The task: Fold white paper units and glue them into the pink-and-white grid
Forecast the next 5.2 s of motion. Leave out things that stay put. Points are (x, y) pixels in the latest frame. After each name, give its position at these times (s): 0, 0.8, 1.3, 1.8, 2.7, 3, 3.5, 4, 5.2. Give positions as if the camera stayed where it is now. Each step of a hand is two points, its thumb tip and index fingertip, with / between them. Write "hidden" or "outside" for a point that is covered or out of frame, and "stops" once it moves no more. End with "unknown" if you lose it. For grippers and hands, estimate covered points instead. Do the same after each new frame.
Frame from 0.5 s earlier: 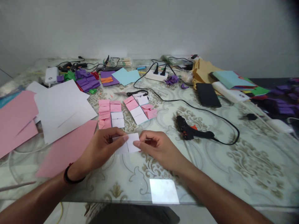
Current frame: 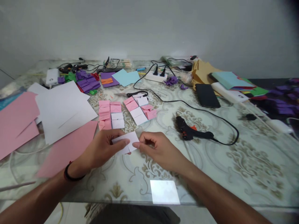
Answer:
small folded white paper: (127, 143) (131, 147) (132, 151) (133, 148) (124, 152) (124, 144) (136, 150) (134, 153) (133, 152)
left hand: (129, 139)/(126, 147) (131, 143)/(116, 151) (132, 149)/(119, 155) (132, 143)/(119, 154) (123, 135)/(119, 149) (122, 132)/(122, 141) (131, 145)/(130, 153) (132, 146)/(130, 154) (132, 149)/(133, 154)
right hand: (132, 143)/(143, 151) (134, 141)/(140, 147) (134, 143)/(136, 146) (134, 139)/(137, 143) (137, 143)/(140, 146) (138, 137)/(137, 136) (136, 140)/(139, 143) (136, 146)/(138, 149) (136, 151)/(137, 152)

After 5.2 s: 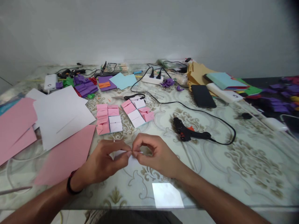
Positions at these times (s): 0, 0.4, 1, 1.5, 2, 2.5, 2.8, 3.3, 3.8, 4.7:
small folded white paper: (130, 156) (123, 148) (131, 154) (136, 154) (130, 143) (126, 141) (126, 145) (125, 144) (130, 143) (139, 134)
left hand: (129, 152)/(131, 158) (121, 141)/(123, 146) (128, 148)/(130, 151) (121, 148)/(122, 151) (128, 145)/(128, 148) (131, 148)/(133, 148) (132, 152)/(137, 147) (130, 150)/(131, 151) (131, 151)/(136, 150) (126, 141)/(128, 147)
right hand: (134, 154)/(135, 156) (140, 145)/(143, 145) (134, 149)/(134, 152) (141, 150)/(140, 151) (133, 149)/(134, 151) (133, 149)/(138, 153) (134, 154)/(138, 156) (135, 150)/(138, 151) (131, 152)/(124, 146) (137, 143)/(138, 144)

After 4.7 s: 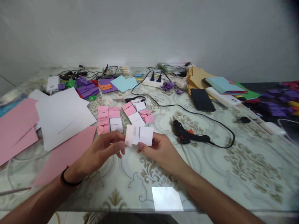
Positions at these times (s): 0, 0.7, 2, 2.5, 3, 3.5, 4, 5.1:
small folded white paper: (139, 136) (139, 140) (125, 140) (128, 157) (132, 153) (130, 167) (131, 159) (126, 148)
left hand: (127, 142)/(129, 149) (130, 147)/(124, 154) (124, 142)/(129, 136) (127, 156)/(129, 153) (128, 149)/(128, 148) (129, 157)/(127, 163) (128, 149)/(127, 152) (128, 143)/(127, 148)
right hand: (138, 144)/(138, 146) (133, 149)/(130, 149) (138, 143)/(138, 142) (135, 159)/(130, 163) (136, 146)/(136, 149) (135, 160)/(136, 162) (135, 151)/(136, 153) (137, 155)/(134, 156)

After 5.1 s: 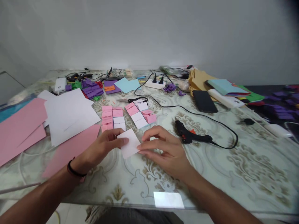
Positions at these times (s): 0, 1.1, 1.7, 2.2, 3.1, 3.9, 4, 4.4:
small folded white paper: (129, 143) (134, 134) (133, 137) (134, 137) (134, 138) (131, 137) (130, 139) (130, 146)
left hand: (131, 139)/(130, 144) (134, 158)/(134, 142) (130, 146)/(128, 148) (130, 143)/(126, 147) (130, 141)/(123, 144) (129, 140)/(123, 127) (133, 143)/(129, 131) (133, 147)/(132, 147)
right hand: (139, 150)/(137, 150) (139, 145)/(138, 143) (139, 144)/(140, 146) (139, 142)/(146, 145) (138, 140)/(148, 140) (135, 140)/(140, 148) (133, 143)/(139, 151) (134, 147)/(138, 153)

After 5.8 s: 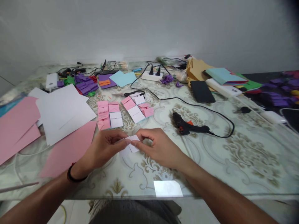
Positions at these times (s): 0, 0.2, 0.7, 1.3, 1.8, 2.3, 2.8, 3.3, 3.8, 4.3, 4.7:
small folded white paper: (132, 144) (130, 142) (128, 142) (127, 144) (127, 142) (129, 142) (125, 136) (132, 144) (132, 150) (132, 140) (130, 131)
left hand: (131, 139)/(130, 144) (129, 137)/(129, 142) (130, 139)/(128, 142) (129, 139)/(127, 144) (128, 137)/(127, 140) (130, 143)/(131, 145) (124, 137)/(126, 136) (125, 146)/(129, 147) (127, 150)/(130, 152) (125, 144)/(124, 146) (124, 138)/(122, 139)
right hand: (132, 141)/(142, 147) (132, 140)/(141, 147) (132, 141)/(137, 147) (133, 140)/(137, 145) (133, 138)/(137, 143) (134, 144)/(134, 145) (140, 141)/(140, 138) (138, 143)/(137, 149) (138, 149)/(135, 153) (137, 142)/(137, 143) (140, 133)/(139, 135)

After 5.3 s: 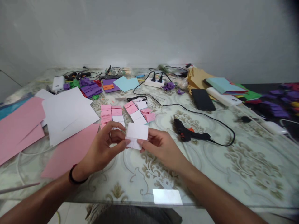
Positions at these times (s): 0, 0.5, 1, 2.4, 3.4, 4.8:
small folded white paper: (137, 136) (133, 142) (130, 142) (137, 133) (133, 145) (134, 151)
left hand: (129, 140)/(125, 131) (125, 139)/(131, 137) (128, 137)/(126, 125) (132, 153)/(136, 143) (134, 144)/(133, 148) (135, 149)/(126, 157)
right hand: (135, 140)/(142, 144) (140, 146)/(138, 144) (138, 149)/(129, 150) (138, 146)/(136, 142) (135, 145)/(139, 137) (135, 144)/(137, 149)

